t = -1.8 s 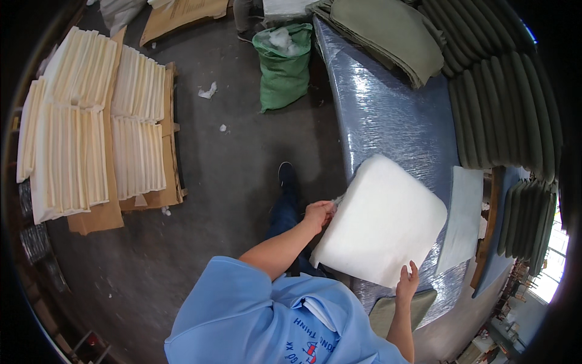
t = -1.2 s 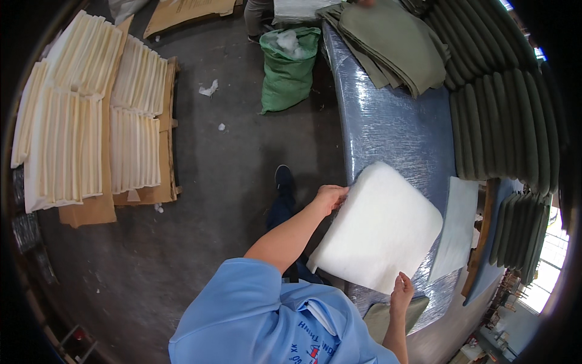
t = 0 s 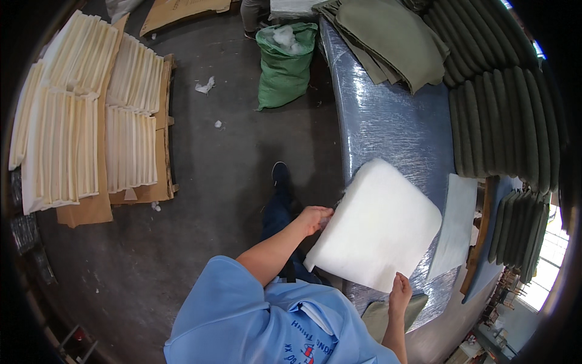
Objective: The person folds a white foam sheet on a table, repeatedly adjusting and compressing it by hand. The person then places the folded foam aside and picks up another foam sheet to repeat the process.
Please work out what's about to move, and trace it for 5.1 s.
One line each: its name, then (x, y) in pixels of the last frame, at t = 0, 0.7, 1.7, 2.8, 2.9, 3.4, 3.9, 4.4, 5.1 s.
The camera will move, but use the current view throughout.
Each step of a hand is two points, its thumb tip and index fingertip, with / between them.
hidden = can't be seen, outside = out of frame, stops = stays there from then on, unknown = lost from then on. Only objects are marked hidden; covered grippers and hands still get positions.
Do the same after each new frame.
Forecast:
white foam cushion pad: (376, 227) (377, 232) (378, 227) (385, 247) (385, 249) (384, 242) (401, 248) (420, 265) (402, 249)
small tuft of white fiber: (324, 221) (322, 203) (317, 223) hidden hidden hidden hidden hidden (390, 294)
left hand: (330, 202)/(331, 209) (322, 198)/(321, 201) (330, 208)/(330, 214) (300, 236)/(300, 238) (313, 212)/(305, 208) (332, 172)/(328, 182) (365, 160)/(344, 157) (394, 264)/(406, 258) (389, 273)/(389, 263)
right hand: (399, 273)/(397, 271) (396, 281)/(395, 279) (390, 290)/(389, 288) (325, 280)/(324, 274) (339, 291)/(333, 290) (373, 306)/(382, 296) (365, 294)/(370, 280) (390, 272)/(394, 263) (393, 291)/(392, 289)

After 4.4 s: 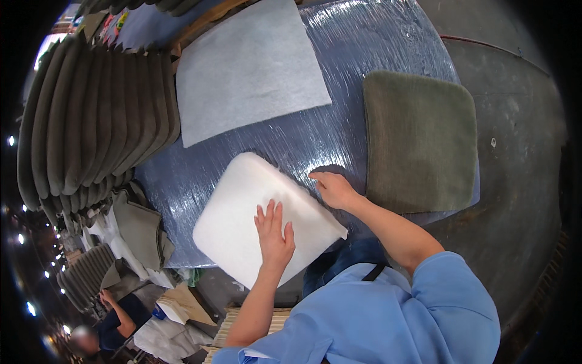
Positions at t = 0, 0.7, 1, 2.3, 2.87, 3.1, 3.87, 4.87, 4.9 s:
small tuft of white fiber: hidden (361, 165) (370, 195) hidden hidden hidden (206, 291) (190, 272) (190, 276)
left hand: (287, 224)/(278, 204) (316, 198)/(305, 194) (326, 199)/(314, 197) (231, 282)/(227, 281) (269, 288)/(275, 278) (264, 324)/(262, 317) (220, 305)/(216, 299) (208, 295)/(205, 289) (214, 298)/(213, 293)
right hand: (319, 188)/(309, 178) (355, 163)/(353, 164) (367, 179)/(362, 179) (312, 178)/(292, 167) (261, 284)/(250, 282) (264, 332)/(252, 331) (205, 291)/(202, 288) (189, 272)/(189, 271) (189, 275)/(188, 273)

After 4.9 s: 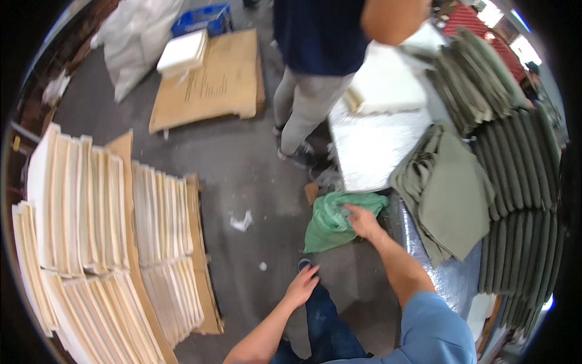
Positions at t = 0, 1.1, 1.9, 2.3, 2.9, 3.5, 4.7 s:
white foam cushion pad: (421, 352) (421, 352) (421, 352) (410, 351) outside outside outside
left hand: (323, 279)/(323, 264) (299, 354)/(298, 343) (407, 344)/(400, 337) (430, 323)/(422, 322) (467, 350)/(468, 345) outside outside
right hand: (354, 216)/(350, 206) outside outside (439, 360)/(428, 356) outside outside outside

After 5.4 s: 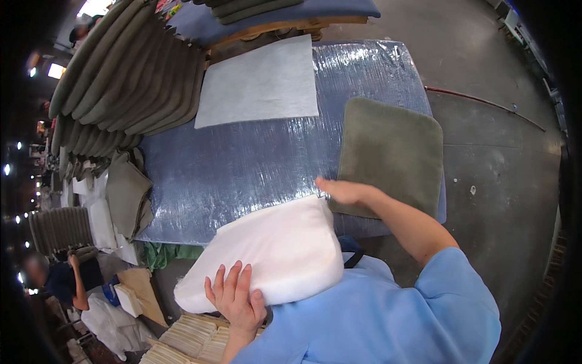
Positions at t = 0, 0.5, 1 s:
left hand: (257, 289)/(247, 268) (252, 285)/(244, 265) (235, 268)/(229, 249)
right hand: (312, 189)/(311, 191) (298, 185)/(296, 186) (317, 198)/(307, 189)

